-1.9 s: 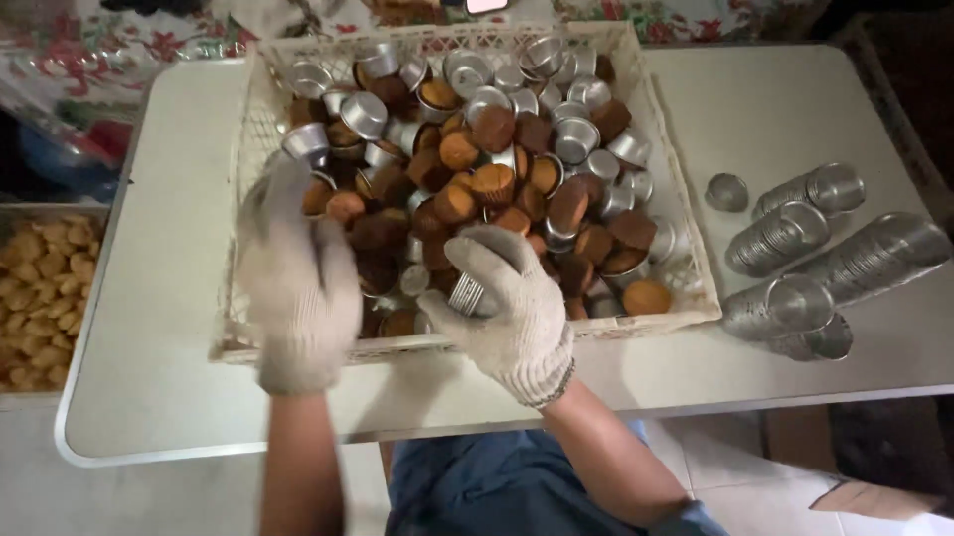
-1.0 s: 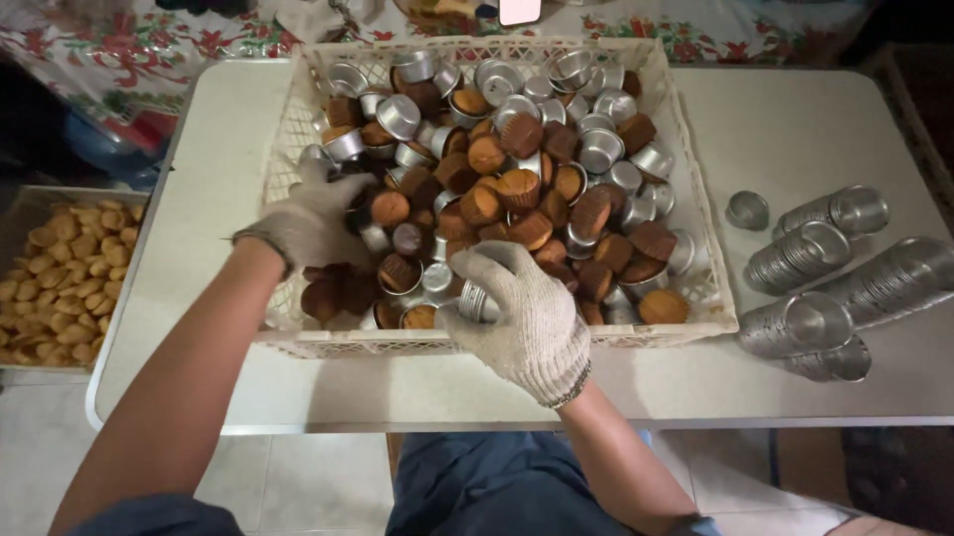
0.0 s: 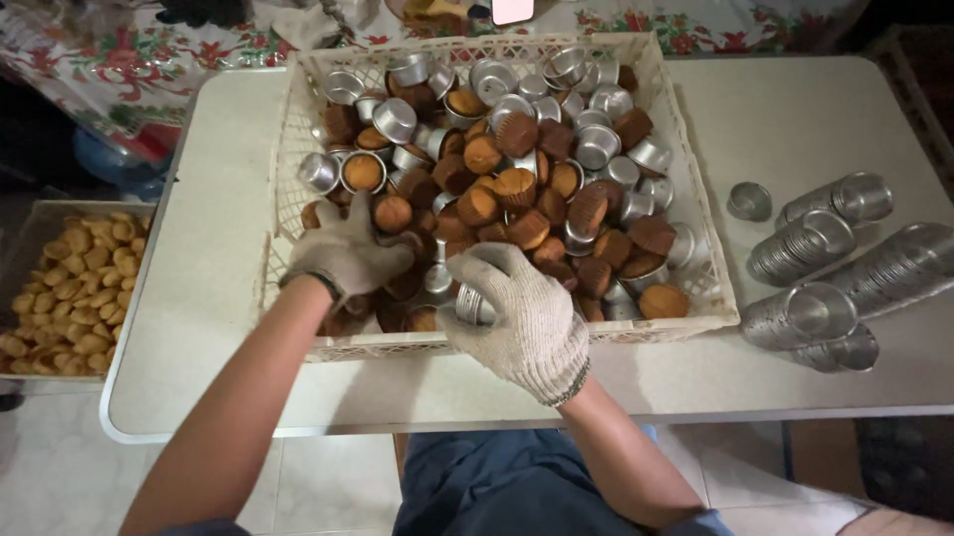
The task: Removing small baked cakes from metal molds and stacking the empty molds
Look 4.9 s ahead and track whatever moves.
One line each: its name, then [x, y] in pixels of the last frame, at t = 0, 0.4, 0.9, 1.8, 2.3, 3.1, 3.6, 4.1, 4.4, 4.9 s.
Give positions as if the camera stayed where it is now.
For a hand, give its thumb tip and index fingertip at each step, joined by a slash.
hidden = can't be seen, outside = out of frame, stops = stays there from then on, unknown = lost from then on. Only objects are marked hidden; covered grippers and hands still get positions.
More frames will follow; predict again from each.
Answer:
stack of nested metal molds: [475, 304] [471, 300] [471, 304] [469, 316] [462, 314] [472, 303] [438, 284] [452, 268] [454, 273] [487, 283]
handful of metal molds with cakes: hidden hidden hidden [386, 248] [397, 246] [361, 256] [375, 272] [372, 273] [368, 250] [407, 264]
small cake in a metal mold: hidden hidden hidden hidden hidden [397, 247] [404, 240] [412, 266] [422, 273] hidden
small round brown cake: [392, 213] [397, 215] [393, 213] [418, 214] [418, 214] hidden hidden hidden hidden hidden
left hand: [416, 248]/[369, 208] [410, 249]/[394, 193] [400, 244]/[390, 192] [416, 262]/[412, 201] [429, 251]/[415, 195] [396, 236]/[362, 200] [395, 254]/[311, 232] [373, 243]/[332, 237] [375, 221]/[355, 220] [393, 220]/[381, 214]
right hand: [443, 313]/[452, 267] [439, 305]/[445, 265] [443, 309]/[447, 264] [441, 321]/[439, 279] [434, 323]/[434, 275] [430, 324]/[441, 266] [411, 299]/[413, 238] [412, 292]/[427, 228] [399, 299]/[425, 239] [438, 287]/[470, 234]

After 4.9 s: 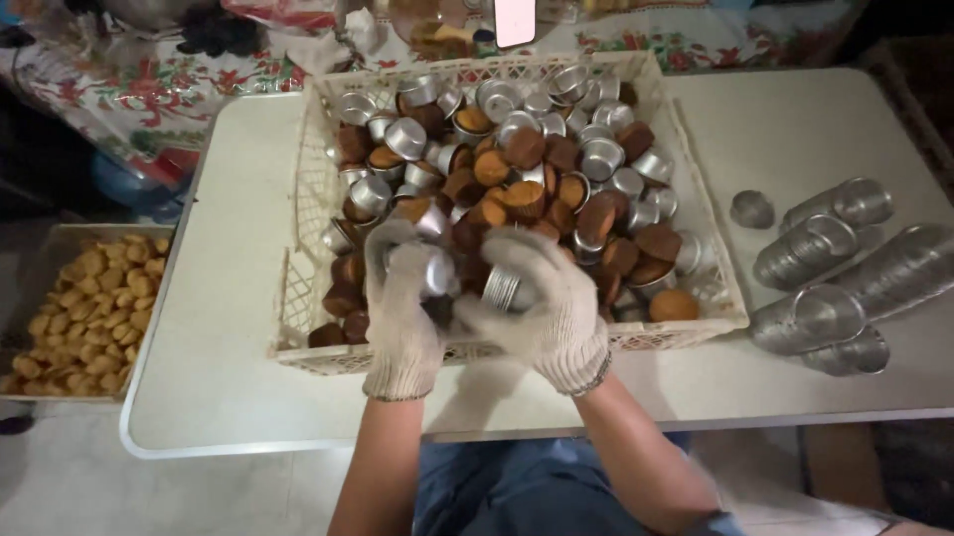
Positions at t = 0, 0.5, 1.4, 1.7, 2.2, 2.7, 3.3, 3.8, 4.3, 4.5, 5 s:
stack of nested metal molds: [507, 289] [482, 303] [516, 293] [506, 280] [508, 285] [514, 294] [548, 308] [540, 308] [536, 303] [537, 300] [502, 301]
handful of metal molds with cakes: [429, 272] [425, 271] [417, 269] [440, 268] [425, 269] [453, 283] [482, 314] [479, 322] [472, 313] [472, 313] [460, 293]
left hand: [416, 231]/[403, 226] [419, 222]/[407, 222] [417, 240]/[403, 245] [428, 216]/[422, 222] [418, 236]/[413, 251] [448, 235]/[445, 230] [531, 325]/[512, 272] [511, 310]/[516, 280] [505, 294]/[503, 279] [511, 296]/[508, 277] [436, 240]/[456, 241]
right hand: [459, 294]/[490, 242] [440, 354]/[442, 261] [489, 295]/[518, 246] [474, 297]/[506, 237] [475, 304]/[511, 244] [478, 299]/[505, 243] [509, 316]/[534, 264] [507, 295]/[520, 263] [507, 289]/[523, 260] [516, 288]/[533, 258] [460, 329]/[479, 260]

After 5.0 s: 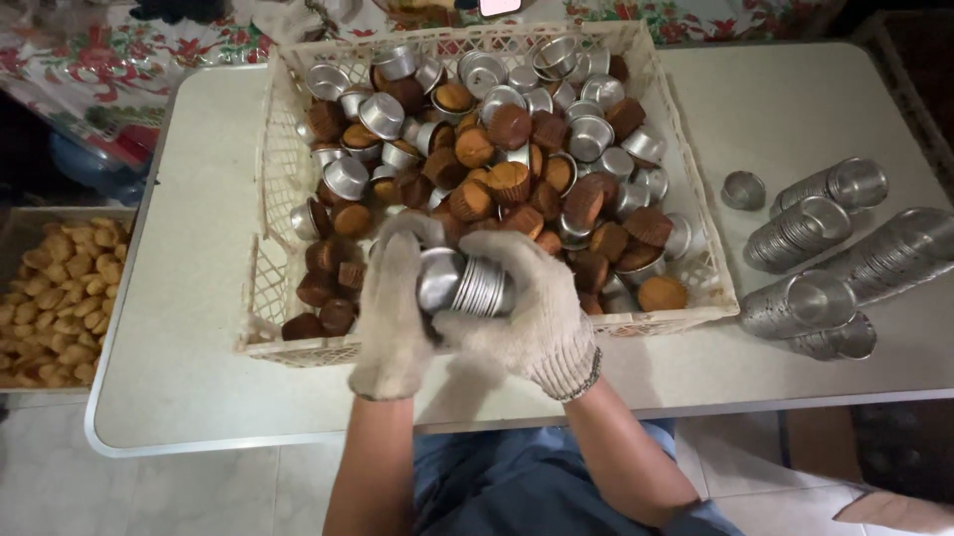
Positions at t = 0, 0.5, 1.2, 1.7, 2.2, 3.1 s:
stack of nested metal molds: [483, 289] [514, 287] [548, 256] [950, 329] [866, 326] [866, 326]
handful of metal molds with cakes: [438, 280] [481, 266] hidden hidden hidden hidden
left hand: [412, 224]/[434, 224] [432, 222]/[431, 238] [570, 292]/[545, 216] unknown
right hand: [439, 319]/[458, 245] [478, 290]/[491, 242] [546, 275]/[544, 241] [883, 330]/[884, 327] [840, 334]/[858, 311] [526, 249]/[476, 185]

